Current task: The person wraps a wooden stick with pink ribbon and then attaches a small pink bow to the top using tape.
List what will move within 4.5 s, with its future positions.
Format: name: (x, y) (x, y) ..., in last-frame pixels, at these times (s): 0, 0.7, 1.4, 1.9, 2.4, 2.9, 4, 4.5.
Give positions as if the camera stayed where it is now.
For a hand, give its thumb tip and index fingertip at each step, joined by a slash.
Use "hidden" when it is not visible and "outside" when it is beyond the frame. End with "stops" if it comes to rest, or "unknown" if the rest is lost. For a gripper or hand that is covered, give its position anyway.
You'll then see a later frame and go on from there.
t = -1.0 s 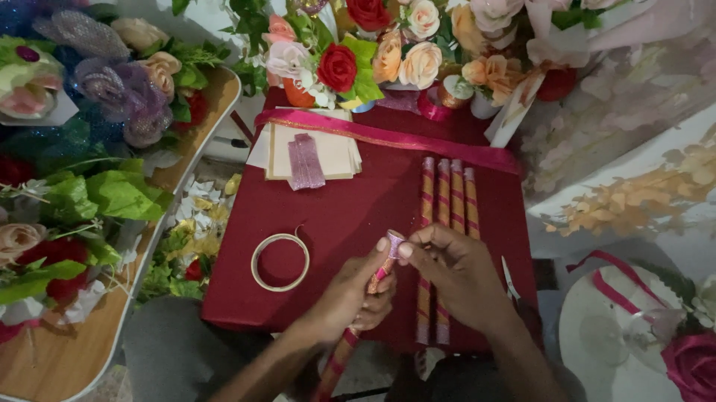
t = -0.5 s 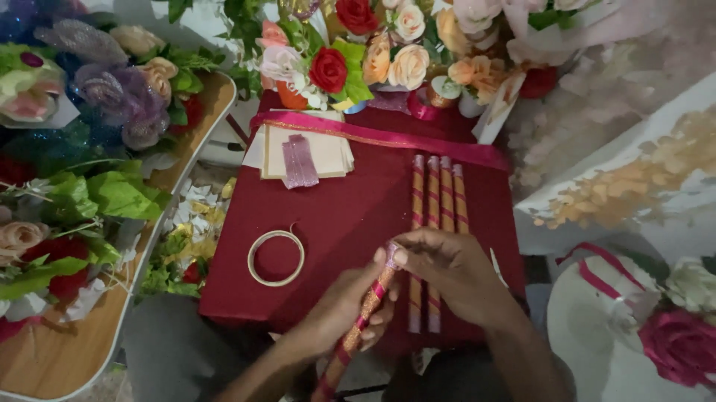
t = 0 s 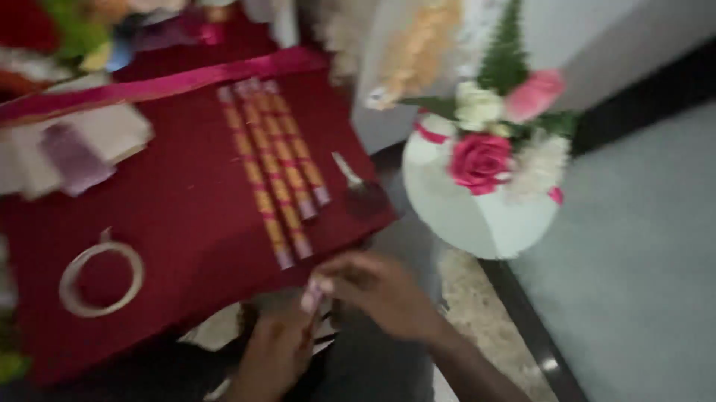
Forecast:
orange stick wrapped with pink ribbon: (304, 329) (360, 342) (346, 330) (215, 317) (157, 309) (155, 309) (159, 278) (154, 271)
left hand: (312, 326)/(314, 294) (362, 314)/(350, 360) (352, 289)/(351, 333) (217, 233)/(244, 268) (164, 218)/(190, 252) (170, 222)/(194, 255) (76, 156)/(117, 185) (46, 167)/(109, 190)
right hand: (319, 280)/(313, 289) (521, 254)/(511, 259) (524, 251)/(517, 256) (242, 226)/(241, 231) (174, 204)/(180, 212) (172, 205)/(184, 213) (197, 216)/(197, 213) (236, 338)/(234, 321)

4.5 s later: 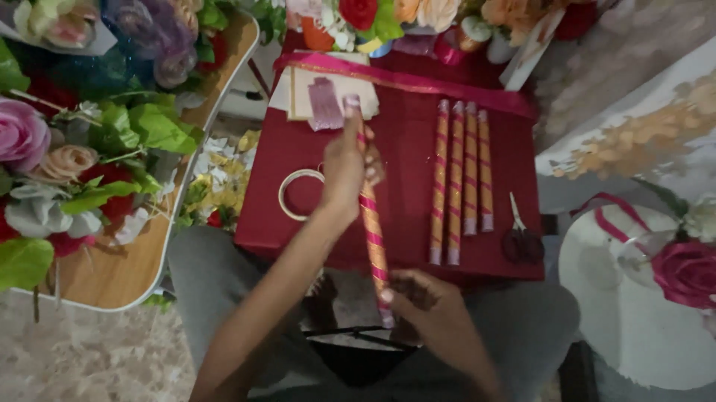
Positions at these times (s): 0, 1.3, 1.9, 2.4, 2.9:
orange stick wrapped with pink ribbon: (369, 212) (426, 164) (452, 181) stops
left hand: (352, 109)/(370, 142) (333, 222)/(303, 171) (363, 301)/(358, 299) (410, 358)/(406, 358) (377, 359)/(368, 360)
right hand: (384, 296)/(382, 282) (421, 227)/(438, 222) (562, 375)/(558, 385) (463, 379)/(480, 374) (452, 372)/(462, 361)

